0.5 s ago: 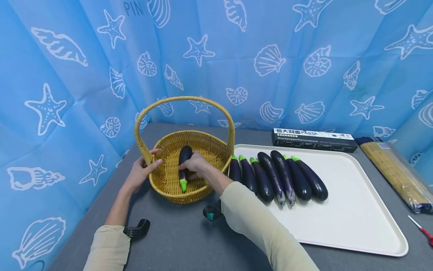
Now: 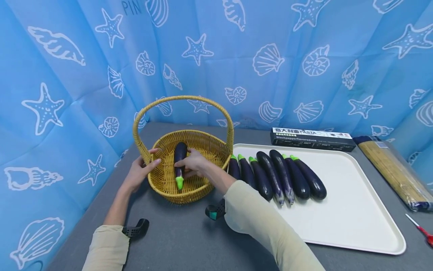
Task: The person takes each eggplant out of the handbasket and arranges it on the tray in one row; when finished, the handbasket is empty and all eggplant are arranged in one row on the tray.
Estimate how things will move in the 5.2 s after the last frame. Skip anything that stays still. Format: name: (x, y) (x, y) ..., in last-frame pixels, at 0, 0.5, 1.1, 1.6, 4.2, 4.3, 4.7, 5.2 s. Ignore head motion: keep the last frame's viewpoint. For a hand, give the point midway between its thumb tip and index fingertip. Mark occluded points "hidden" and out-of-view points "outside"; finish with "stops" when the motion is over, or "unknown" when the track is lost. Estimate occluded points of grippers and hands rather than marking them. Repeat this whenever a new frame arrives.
dark purple eggplant with a green stem: (180, 163) (181, 160) (191, 160) (216, 164) hidden (325, 174) (323, 174) (320, 174)
right hand: (186, 157) (187, 154) (200, 155) (223, 159) unknown

